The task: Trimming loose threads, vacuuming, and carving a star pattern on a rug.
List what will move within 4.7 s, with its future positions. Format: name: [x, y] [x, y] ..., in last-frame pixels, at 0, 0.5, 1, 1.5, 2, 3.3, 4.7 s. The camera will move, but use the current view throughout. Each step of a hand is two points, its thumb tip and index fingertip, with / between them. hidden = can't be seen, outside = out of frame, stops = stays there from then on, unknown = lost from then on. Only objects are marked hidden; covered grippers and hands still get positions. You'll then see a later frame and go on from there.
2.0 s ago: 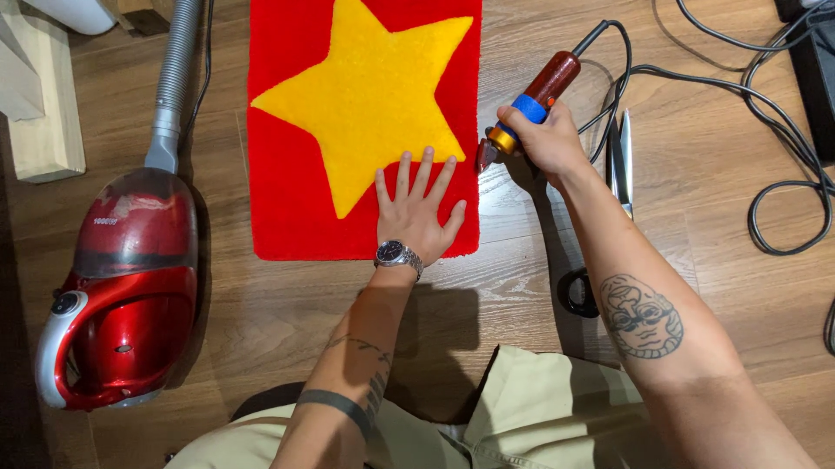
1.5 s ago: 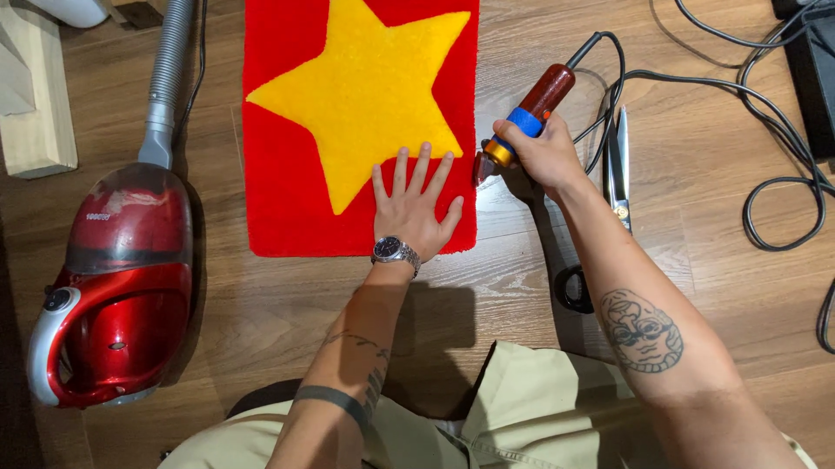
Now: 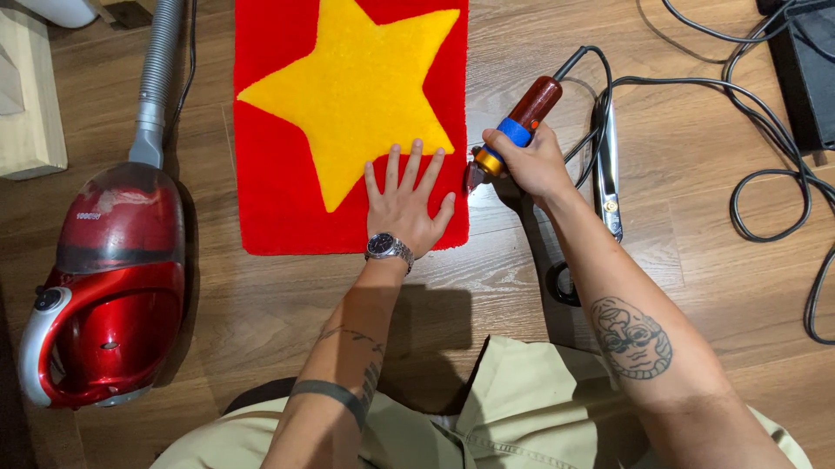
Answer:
electric rug trimmer with blue tape: [517, 130] [517, 128] [514, 137] [515, 134] [514, 145] [520, 158] [520, 161]
right hand: [485, 130]/[505, 132] [489, 126]/[506, 131] [484, 139]/[503, 141] [484, 136]/[505, 138] [482, 148]/[504, 149] [489, 156]/[508, 160] [489, 159]/[508, 164]

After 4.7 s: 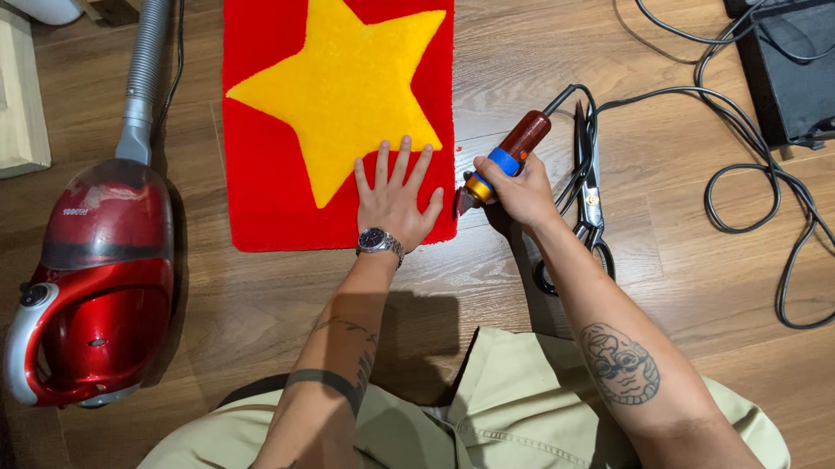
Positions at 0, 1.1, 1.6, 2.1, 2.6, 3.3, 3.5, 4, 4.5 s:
electric rug trimmer with blue tape: [505, 160] [505, 160] [503, 164] [505, 166] [516, 162] [510, 135] [505, 135] [503, 135] [495, 131]
left hand: [437, 191]/[428, 148] [437, 191]/[428, 149] [437, 190]/[428, 149] [436, 190]/[427, 149] [443, 191]/[432, 149] [453, 216]/[448, 162] [460, 225]/[447, 159] [465, 235]/[443, 156] [463, 227]/[439, 155]
right hand: [476, 158]/[494, 163] [476, 155]/[493, 162] [473, 160]/[492, 164] [476, 160]/[493, 165] [491, 153]/[505, 162] [484, 141]/[514, 131] [479, 140]/[510, 131] [479, 139]/[509, 126] [470, 137]/[500, 125]

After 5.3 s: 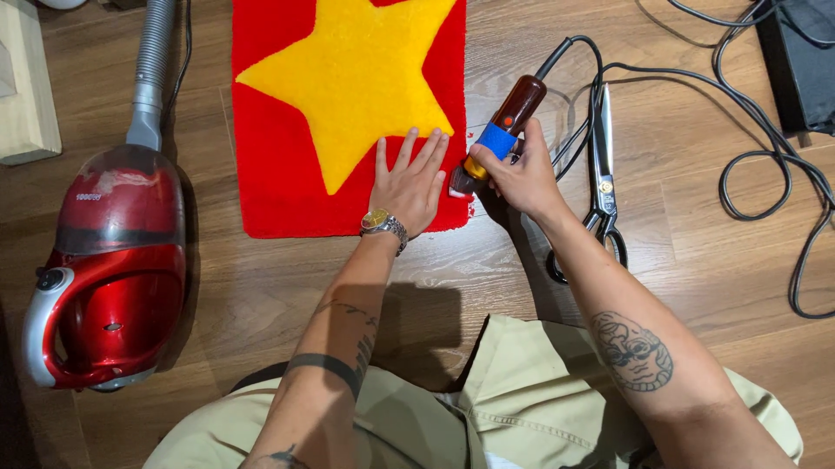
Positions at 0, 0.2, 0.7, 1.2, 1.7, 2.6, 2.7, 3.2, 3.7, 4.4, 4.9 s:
electric rug trimmer with blue tape: [500, 135] [497, 145] [500, 126] [495, 139] [497, 153] [510, 150] [509, 153] [508, 165] [510, 126] [492, 144] [492, 174]
right hand: [474, 142]/[504, 128] [473, 147]/[503, 131] [472, 129]/[507, 111] [468, 145]/[501, 123] [469, 158]/[503, 138] [485, 153]/[516, 140] [484, 157]/[516, 143] [482, 169]/[513, 155] [481, 125]/[522, 111] [459, 147]/[499, 128] [461, 184]/[501, 152]

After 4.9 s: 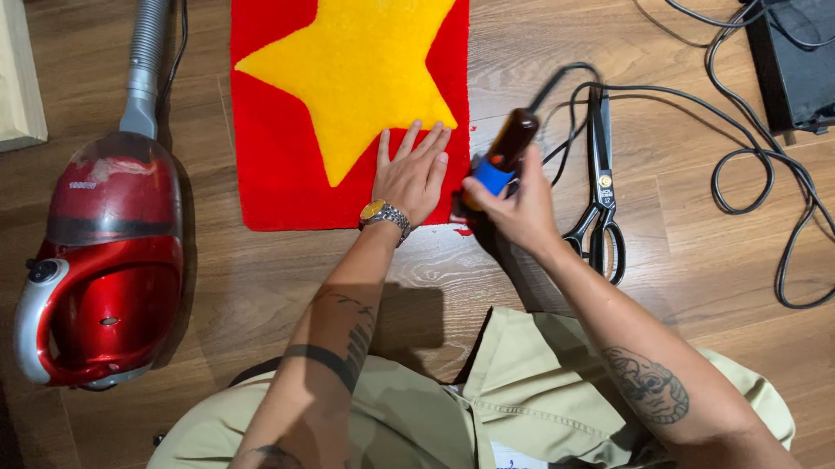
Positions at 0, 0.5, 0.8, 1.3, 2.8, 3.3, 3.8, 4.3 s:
electric rug trimmer with blue tape: [497, 165] [533, 128] [515, 131] [505, 144] [500, 154] [506, 129] [491, 148] [529, 147]
right hand: [467, 176]/[507, 144] [502, 129]/[545, 111] [481, 134]/[526, 114] [464, 151]/[510, 126] [461, 166]/[505, 141] [470, 134]/[517, 117] [456, 155]/[501, 137] [492, 145]/[537, 121]

